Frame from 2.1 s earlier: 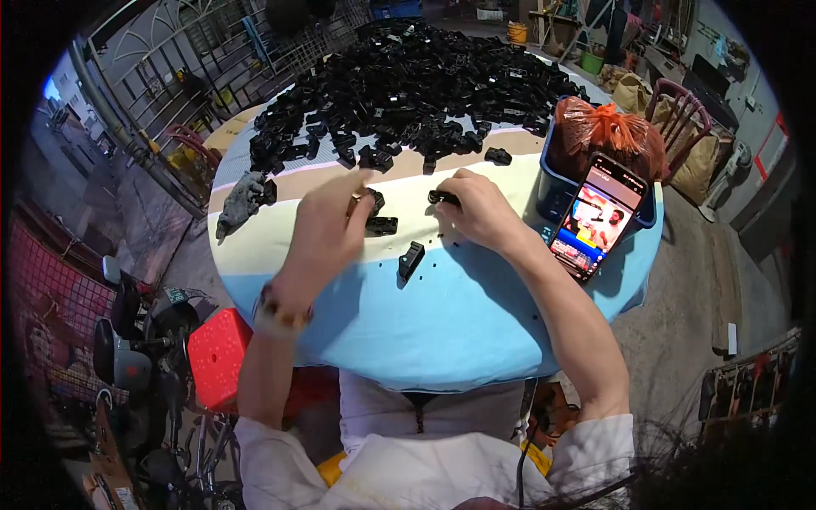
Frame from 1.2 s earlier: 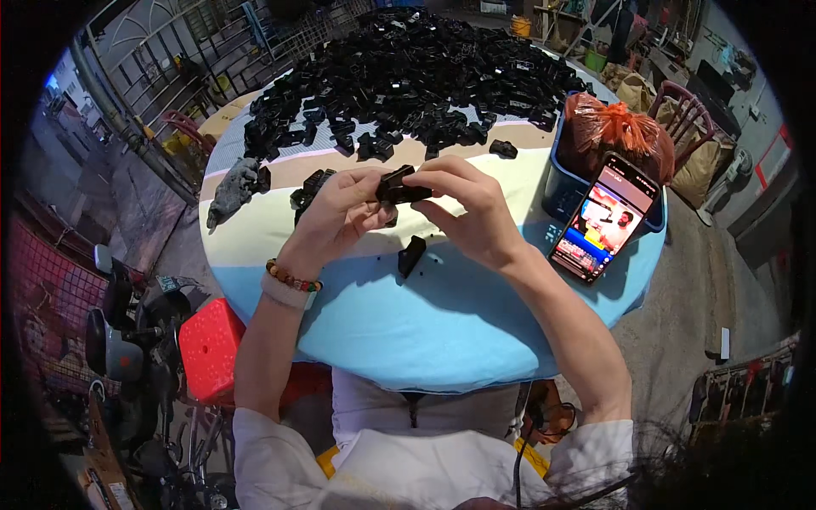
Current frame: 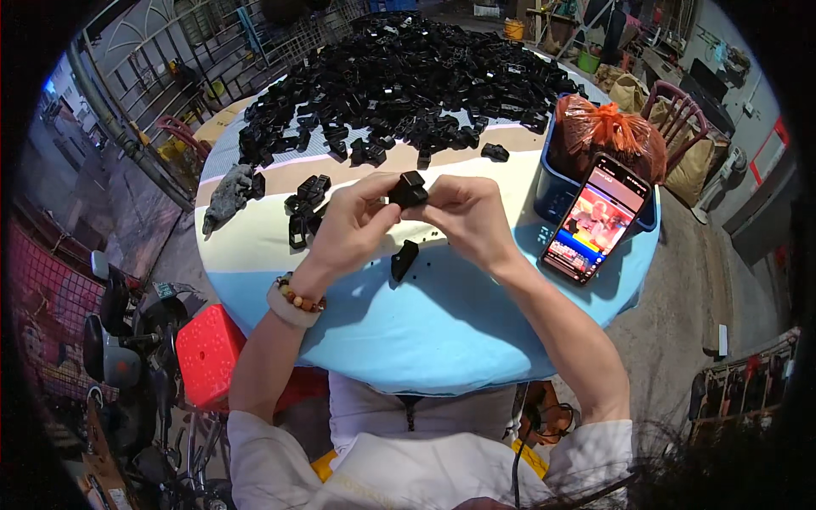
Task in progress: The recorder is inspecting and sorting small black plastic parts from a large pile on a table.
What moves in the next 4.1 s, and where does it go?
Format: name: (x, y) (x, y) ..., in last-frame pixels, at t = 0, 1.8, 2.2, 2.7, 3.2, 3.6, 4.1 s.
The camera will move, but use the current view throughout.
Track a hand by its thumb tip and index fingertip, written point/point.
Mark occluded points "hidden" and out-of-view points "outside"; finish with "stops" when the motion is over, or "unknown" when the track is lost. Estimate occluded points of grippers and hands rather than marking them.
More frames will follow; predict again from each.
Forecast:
small black plastic part: (404, 260) (406, 231) (419, 203) (427, 172) (410, 197) (398, 202) (399, 204)
small black plastic part: hidden (338, 195) (348, 189) (354, 212) (359, 199) (352, 200) (348, 205)
left hand: (405, 212)/(410, 179) (337, 201)/(333, 190) (343, 190)/(359, 162) (372, 228)/(370, 206) (398, 208)/(393, 210) (358, 198)/(383, 213) (384, 200)/(386, 193)
right hand: (411, 210)/(411, 203) (418, 239)/(408, 221) (419, 214)/(413, 203) (431, 180)/(429, 162) (411, 208)/(401, 179) (409, 214)/(398, 184) (397, 214)/(400, 175)

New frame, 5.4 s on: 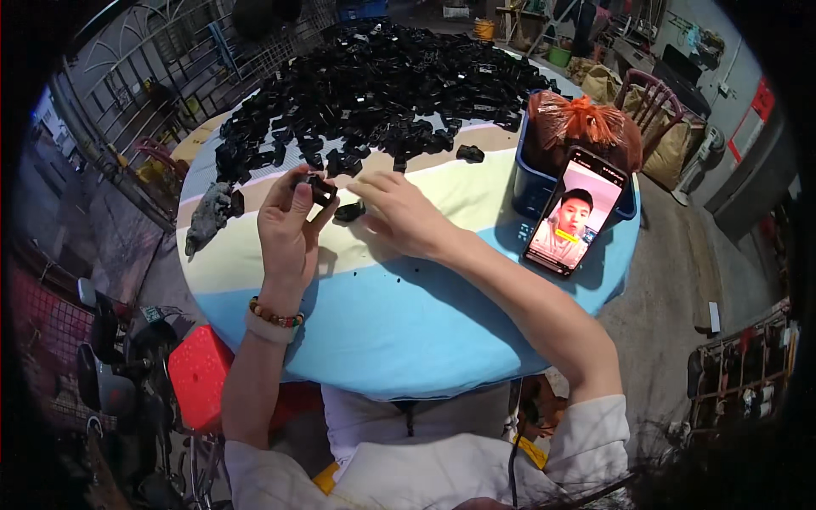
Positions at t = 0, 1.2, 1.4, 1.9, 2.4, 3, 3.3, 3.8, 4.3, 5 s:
small black plastic part: (321, 193) (333, 222) hidden hidden hidden hidden hidden hidden hidden hidden
small black plastic part: (349, 212) (343, 197) (332, 215) (320, 221) (350, 194) (364, 369) hidden hidden hidden hidden
left hand: (301, 186)/(309, 169) (310, 192)/(333, 173) (296, 196)/(321, 169) (287, 210)/(312, 165) (326, 204)/(324, 168) (290, 187)/(307, 184) (297, 177)/(310, 213) (253, 129)/(241, 119) (253, 123)/(241, 117) (312, 87)/(304, 86)
right hand: (366, 213)/(357, 194) (350, 218)/(349, 199) (339, 233)/(339, 207) (335, 252)/(329, 202) (361, 208)/(359, 174) (386, 364)/(373, 348) (417, 428)/(423, 410) (374, 194)/(387, 158) (417, 56)/(442, 48) (395, 64)/(414, 54)

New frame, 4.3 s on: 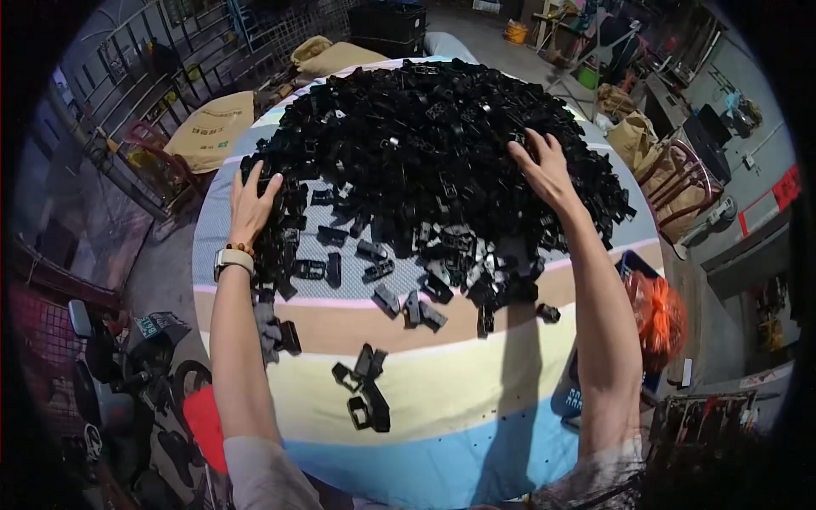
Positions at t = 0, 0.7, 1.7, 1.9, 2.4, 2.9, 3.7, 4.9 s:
bunch of black plastic parts: (402, 178) (421, 199) (433, 334) (423, 338) (424, 364) (431, 351) stops
small black plastic part: hidden hidden hidden hidden hidden hidden (490, 427) (506, 386)
left hand: (281, 178)/(262, 160) (364, 144)/(349, 131) (419, 297)/(414, 246) (407, 304)/(399, 257) (417, 346)/(402, 298) (434, 440)/(457, 429) (319, 410)/(296, 381) (479, 386)/(490, 369)
right hand: (510, 147)/(532, 131) (477, 142)/(494, 122) (458, 280)/(463, 257) (454, 298)/(460, 271) (484, 349)/(484, 320) (484, 465)/(491, 451) (487, 428)/(491, 420) (505, 396)/(516, 378)

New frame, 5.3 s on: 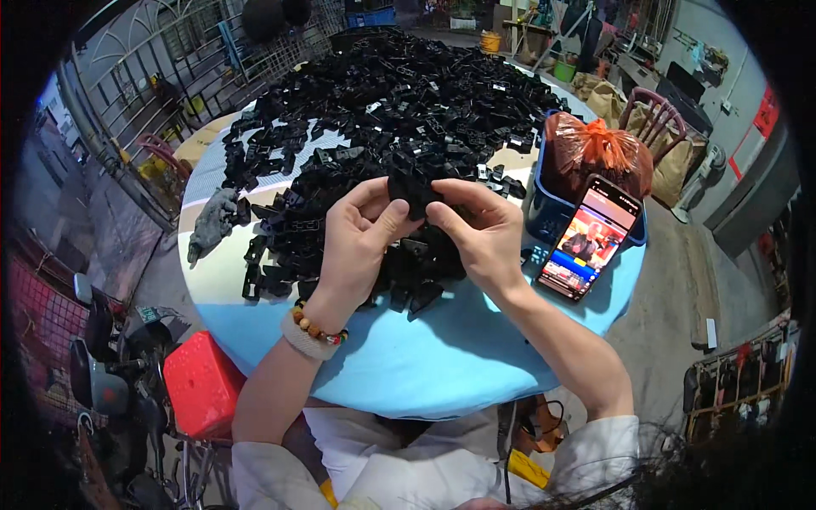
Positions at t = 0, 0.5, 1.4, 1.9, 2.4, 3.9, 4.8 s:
small black plastic part: hidden hidden hidden hidden hidden (314, 299) (403, 205)
small black plastic part: hidden hidden hidden hidden hidden (418, 269) (425, 213)
left hand: (403, 201)/(407, 181) (405, 200)/(413, 179) (415, 210)/(408, 193) (422, 200)/(404, 197) (390, 194)/(407, 195) (318, 324)/(310, 291) (409, 225)/(405, 194)
right hand: (429, 211)/(432, 187) (427, 218)/(432, 190) (426, 227)/(429, 206) (431, 221)/(440, 209) (417, 241)/(422, 228) (429, 278)/(418, 263) (439, 207)/(426, 200)

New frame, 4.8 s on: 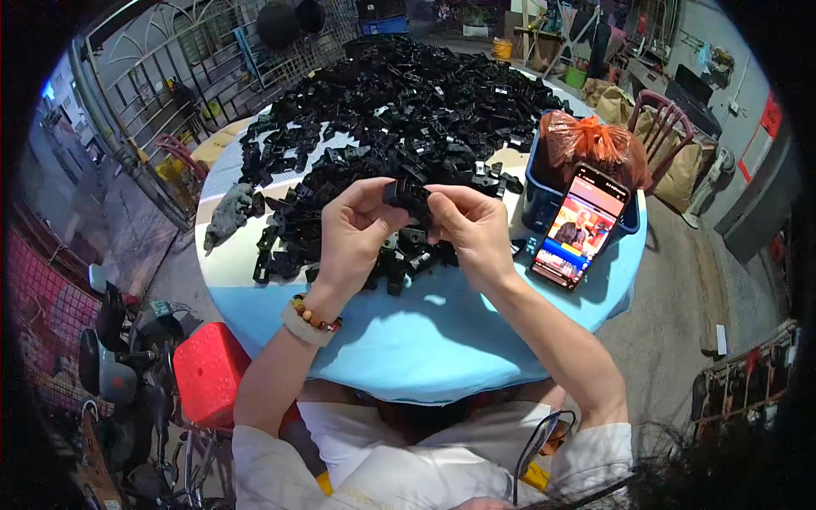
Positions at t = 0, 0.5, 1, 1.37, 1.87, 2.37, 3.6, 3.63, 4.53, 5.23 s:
small black plastic part: (399, 195) (376, 245) hidden hidden hidden hidden hidden hidden hidden hidden
small black plastic part: (420, 203) (384, 246) hidden hidden hidden hidden hidden hidden hidden hidden
small black plastic part: hidden hidden (430, 259) (433, 236) (409, 225) (425, 189) (384, 214) (385, 211) hidden hidden
small black plastic part: hidden hidden (320, 273) (324, 249) (330, 214) (411, 198) (369, 215) (369, 212) hidden hidden
small black plastic part: hidden hidden hidden hidden hidden hidden hidden hidden (391, 273) (404, 230)
left hand: (404, 213)/(401, 185) (405, 271)/(418, 251) (435, 432)/(459, 424) (332, 294)/(338, 269) (328, 233)/(341, 199) (411, 204)/(417, 186) (400, 210)/(407, 218) (397, 207)/(404, 215) (388, 394)/(398, 379) (376, 262)/(387, 232)
right hand: (431, 196)/(421, 192) (445, 203)/(438, 189) (430, 270)/(420, 255) (418, 252)/(419, 229) (411, 241)/(415, 224) (431, 204)/(430, 177) (426, 224)/(416, 182) (432, 218)/(422, 173) (407, 291)/(384, 273) (414, 235)/(401, 214)

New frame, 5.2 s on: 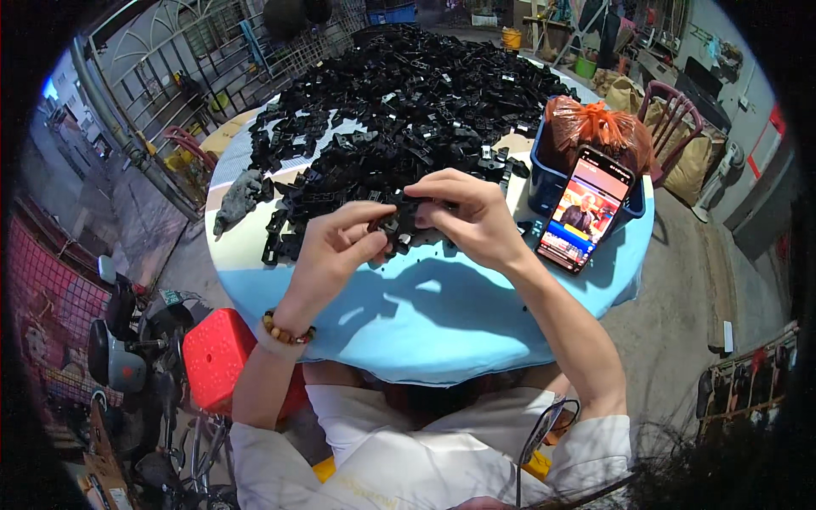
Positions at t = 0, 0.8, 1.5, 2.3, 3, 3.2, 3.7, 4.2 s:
small black plastic part: (385, 226) (399, 211) (384, 223) hidden hidden hidden hidden hidden
small black plastic part: hidden hidden hidden (369, 234) (379, 196) (374, 195) (391, 198) (408, 202)
small black plastic part: hidden hidden hidden (448, 213) (424, 182) (428, 184) (452, 154) (423, 191)
left hand: (384, 242)/(394, 212) (398, 222)/(405, 194) (375, 231)/(381, 212) (365, 246)/(378, 217) (381, 202)/(381, 169) (373, 199)/(374, 165) (421, 236)/(412, 229) (406, 213)/(406, 196)
right hand: (421, 215)/(408, 194) (425, 191)/(415, 187) (406, 216)/(404, 196) (448, 213)/(444, 196) (433, 202)/(436, 186) (435, 196)/(431, 172) (450, 172)/(454, 154) (434, 203)/(424, 179)

